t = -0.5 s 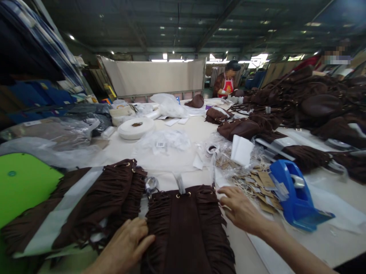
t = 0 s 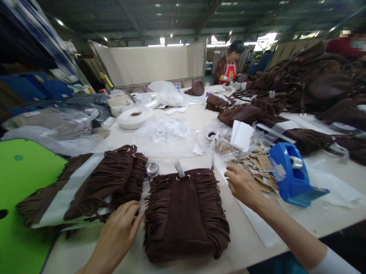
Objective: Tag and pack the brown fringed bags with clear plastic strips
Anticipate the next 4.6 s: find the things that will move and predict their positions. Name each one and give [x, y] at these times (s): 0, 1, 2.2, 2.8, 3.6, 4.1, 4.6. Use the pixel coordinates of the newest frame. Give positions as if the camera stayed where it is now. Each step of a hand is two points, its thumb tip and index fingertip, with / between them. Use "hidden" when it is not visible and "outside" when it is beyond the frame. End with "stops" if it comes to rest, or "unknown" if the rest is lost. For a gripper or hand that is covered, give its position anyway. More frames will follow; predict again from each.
brown fringed bucket bag: [185, 215] [184, 207] [181, 210] [183, 210] [186, 211] [182, 210] [183, 210]
left hand: [146, 211]/[145, 209] [179, 208]/[177, 201] [161, 228]/[155, 215] [172, 229]/[155, 216] [163, 227]/[161, 216] [161, 227]/[161, 216] [160, 226]/[161, 210]
right hand: [224, 177]/[221, 179] [230, 199]/[225, 200] [209, 222]/[217, 212] [208, 218]/[217, 212] [209, 219]/[218, 214] [211, 220]/[212, 209] [210, 221]/[210, 208]

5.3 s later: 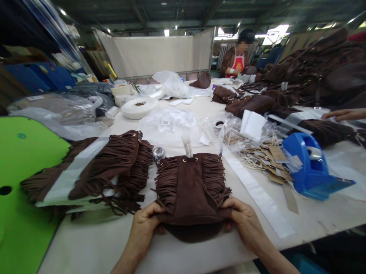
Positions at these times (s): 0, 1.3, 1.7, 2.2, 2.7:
brown fringed bucket bag: [190, 196] [195, 192] [199, 191] [194, 194] [206, 191]
left hand: [168, 213]/[167, 216] [197, 226]/[207, 211] [194, 222]/[204, 209] [181, 224]/[189, 213] unknown
right hand: [222, 211]/[220, 210] [229, 226]/[227, 213] [210, 219]/[205, 215] [212, 221]/[200, 207] [231, 204]/[223, 198]

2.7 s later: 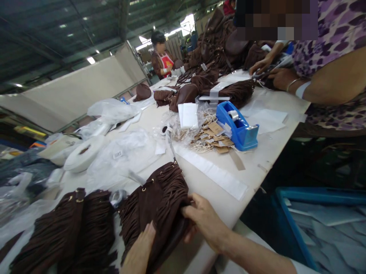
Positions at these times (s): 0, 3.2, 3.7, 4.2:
brown fringed bucket bag: [154, 213] [163, 200] [160, 205] [149, 215]
right hand: [181, 209]/[179, 204] [195, 214]/[202, 214] unknown

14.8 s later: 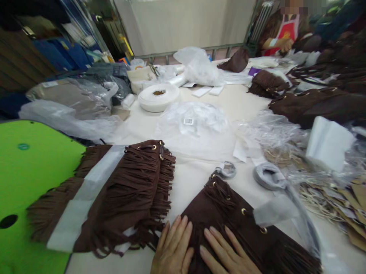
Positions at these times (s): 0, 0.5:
brown fringed bucket bag: [237, 240] [253, 266]
left hand: [185, 244]/[191, 226] [208, 217]/[207, 191]
right hand: [215, 267]/[201, 252] outside/[203, 258]

